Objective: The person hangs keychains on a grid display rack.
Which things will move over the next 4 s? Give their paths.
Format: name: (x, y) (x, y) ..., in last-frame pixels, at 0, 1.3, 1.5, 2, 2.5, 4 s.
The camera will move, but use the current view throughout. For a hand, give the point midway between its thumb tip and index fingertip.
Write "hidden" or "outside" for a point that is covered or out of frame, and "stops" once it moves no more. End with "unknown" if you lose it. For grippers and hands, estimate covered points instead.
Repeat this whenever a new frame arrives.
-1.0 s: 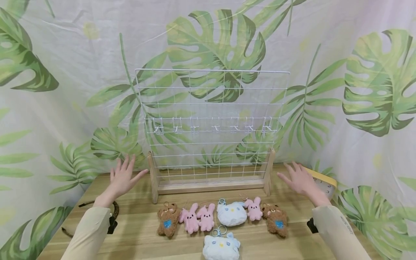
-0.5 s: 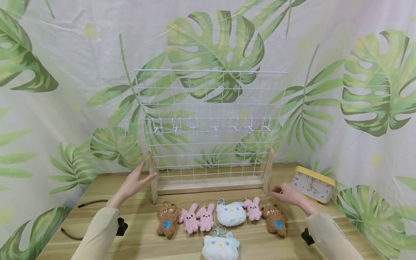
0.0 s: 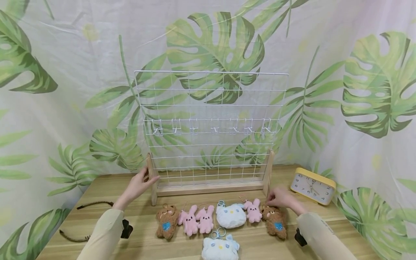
brown bear plush keychain: (274, 221) (275, 222) (275, 222) (275, 221) (279, 221) (271, 157)
right hand: (258, 203) (260, 203) (262, 202) (264, 197) (270, 192) (268, 133)

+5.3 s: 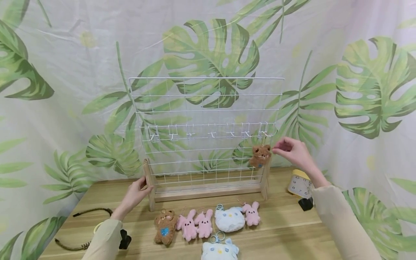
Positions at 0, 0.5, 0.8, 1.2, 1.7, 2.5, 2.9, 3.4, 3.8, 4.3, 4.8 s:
pink bunny plush keychain: (252, 214) (252, 214) (252, 214) (252, 214) (251, 215) (253, 216) (253, 216) (253, 197) (249, 176) (247, 160) (247, 156)
right hand: (265, 150) (249, 187) (239, 194) (236, 198) (238, 199) (241, 192) (245, 189) (248, 176) (245, 155) (243, 135) (240, 132)

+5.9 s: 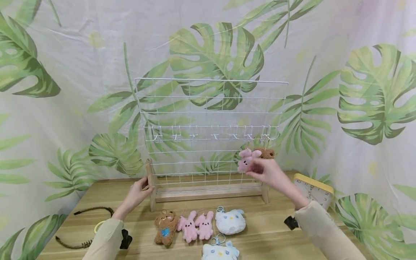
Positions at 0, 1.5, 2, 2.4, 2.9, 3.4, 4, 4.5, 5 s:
white and blue cat plush keychain: (230, 222) (230, 222) (230, 222) (230, 222) (230, 221) (231, 222) (237, 208) (234, 191) (236, 174)
right hand: (239, 172) (216, 205) (218, 205) (218, 205) (218, 201) (222, 197) (229, 190) (229, 168) (230, 148)

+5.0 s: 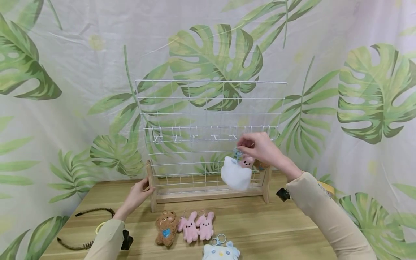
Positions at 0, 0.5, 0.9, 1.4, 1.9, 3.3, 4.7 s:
white and blue cat plush keychain: (236, 174) (234, 160) stops
pink bunny plush keychain: (205, 226) (205, 226) (205, 226) (205, 226) (205, 226) (206, 226) (211, 212)
right hand: (230, 148) (228, 136) (228, 137) (229, 136) (225, 157) (200, 208) (207, 188)

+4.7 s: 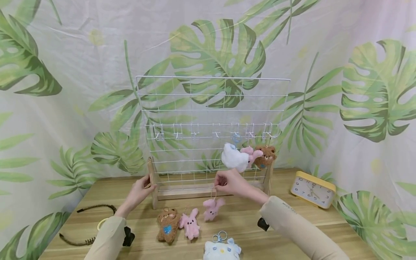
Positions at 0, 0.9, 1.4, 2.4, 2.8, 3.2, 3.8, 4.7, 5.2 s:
pink bunny plush keychain: (212, 209) (217, 164) (217, 159) stops
right hand: (209, 186) (212, 140) (211, 134) (203, 169) (189, 196) (182, 203) (183, 204) (182, 197) (190, 191)

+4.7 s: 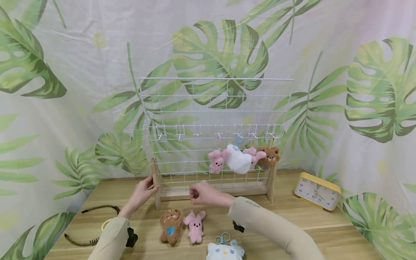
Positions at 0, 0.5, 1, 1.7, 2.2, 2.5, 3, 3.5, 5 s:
pink bunny plush keychain: (195, 226) (198, 222) (201, 192) (198, 164) (199, 161) stops
right hand: (185, 198) (193, 192) (195, 162) (192, 133) (192, 134) (193, 135) (190, 160) (173, 197) (169, 207)

